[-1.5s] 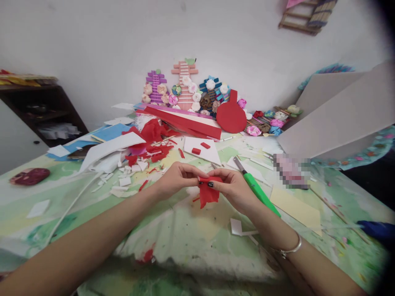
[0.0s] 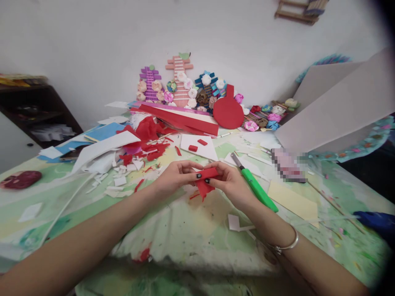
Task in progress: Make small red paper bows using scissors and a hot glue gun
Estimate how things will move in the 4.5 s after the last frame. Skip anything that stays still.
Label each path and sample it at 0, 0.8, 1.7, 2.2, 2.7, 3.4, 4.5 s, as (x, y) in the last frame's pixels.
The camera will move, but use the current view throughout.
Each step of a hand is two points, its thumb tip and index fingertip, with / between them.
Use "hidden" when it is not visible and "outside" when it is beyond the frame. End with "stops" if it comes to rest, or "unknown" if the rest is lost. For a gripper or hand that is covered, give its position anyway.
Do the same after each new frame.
red crepe paper strip: (206, 180) (204, 180) (205, 168) (206, 177) (210, 179) (202, 182) (203, 186)
left hand: (202, 176)/(204, 168) (194, 166)/(192, 162) (205, 176)/(204, 172) (203, 174)/(202, 173) (202, 174)/(203, 171) (202, 174)/(193, 164) (205, 182)/(201, 175)
right hand: (208, 182)/(205, 170) (208, 185)/(206, 168) (205, 177)/(207, 162) (209, 178)/(211, 174) (215, 176)/(211, 171) (213, 179)/(206, 177) (206, 179)/(206, 181)

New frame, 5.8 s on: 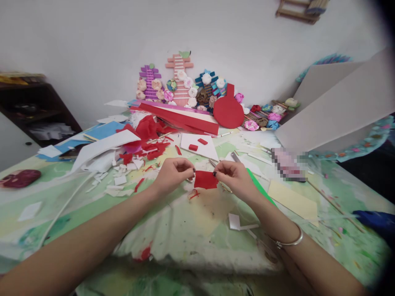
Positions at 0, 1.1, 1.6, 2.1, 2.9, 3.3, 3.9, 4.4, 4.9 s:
red crepe paper strip: (205, 180) (202, 186) (201, 181) (195, 186) (193, 177) (188, 174) (184, 171) (180, 168) (183, 171)
gold-handled scissors: hidden hidden hidden hidden (224, 176) (223, 175) (224, 176) (215, 183) (217, 180)
left hand: (193, 172)/(194, 174) (201, 174)/(198, 168) (201, 170)/(195, 167) (204, 180)/(204, 164) (202, 175)/(200, 172) (197, 167)/(196, 166) (189, 163)/(191, 163) (186, 159)/(185, 158) (191, 163)/(192, 161)
right hand: (217, 175)/(215, 178) (211, 177)/(212, 182) (215, 169)/(208, 164) (210, 186)/(202, 179) (230, 184)/(230, 179) (230, 185)/(228, 173) (230, 182)/(227, 177) (220, 172)/(212, 196) (223, 164)/(216, 192)

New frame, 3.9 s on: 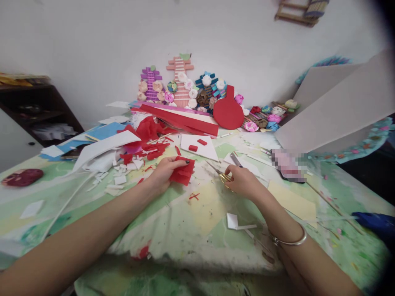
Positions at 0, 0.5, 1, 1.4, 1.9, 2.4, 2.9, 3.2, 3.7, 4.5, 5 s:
red crepe paper strip: (183, 171) (179, 168) (182, 171) (183, 172) (186, 181) (184, 178) (184, 181) (185, 183) (186, 181) (185, 181) (187, 187)
gold-handled scissors: (223, 177) (213, 183) (215, 179) (216, 178) (215, 182) (212, 183) (213, 183) (211, 185) (212, 184) (212, 185) (207, 190)
left hand: (188, 163)/(190, 163) (185, 159)/(184, 159) (190, 163)/(191, 161) (195, 168)/(192, 163) (195, 177)/(192, 172) (194, 179)/(197, 173) (196, 175)/(191, 183) (196, 180)/(198, 183) (197, 181)/(200, 181) (197, 183)/(199, 182) (200, 191)/(201, 190)
right hand: (229, 183)/(226, 177) (218, 172)/(210, 195) (221, 164)/(213, 191) (226, 166)/(218, 195) (220, 180)/(212, 196) (218, 183)/(206, 197) (220, 182)/(206, 197) (216, 185)/(205, 199) (214, 183)/(215, 198) (212, 186)/(213, 202) (207, 190)/(209, 206)

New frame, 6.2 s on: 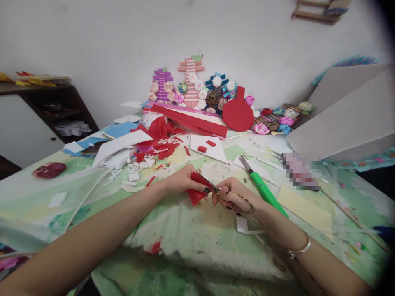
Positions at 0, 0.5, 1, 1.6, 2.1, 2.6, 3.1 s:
red crepe paper strip: (197, 188) (197, 188) (199, 184) (196, 187) (196, 190) (197, 193) (199, 197)
gold-handled scissors: (218, 191) (219, 191) (220, 188) (225, 181) (223, 193) stops
left hand: (210, 193)/(212, 191) (210, 193)/(212, 191) (210, 190)/(212, 186) (199, 186)/(209, 170) (200, 185)/(208, 171) (202, 188)/(211, 173) (204, 191)/(213, 175)
right hand: (213, 194)/(216, 206) (215, 193)/(217, 206) (216, 194)/(219, 204) (219, 179)/(222, 194) (220, 195)/(226, 211) (221, 193)/(235, 210) (217, 197)/(222, 210)

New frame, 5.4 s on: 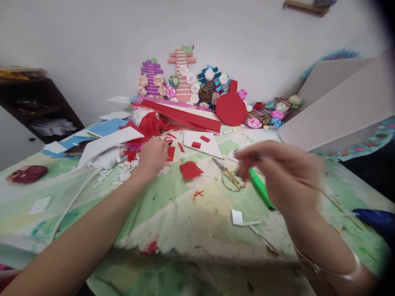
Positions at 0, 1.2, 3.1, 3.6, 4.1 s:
red crepe paper strip: (191, 170) (198, 163) (216, 182) (220, 170) (224, 158)
red paper offcut: (170, 153) (153, 157) stops
left hand: (169, 143)/(166, 154) (201, 163)/(201, 161) (186, 166)/(191, 168) (208, 193)/(218, 187) (192, 192)/(204, 186)

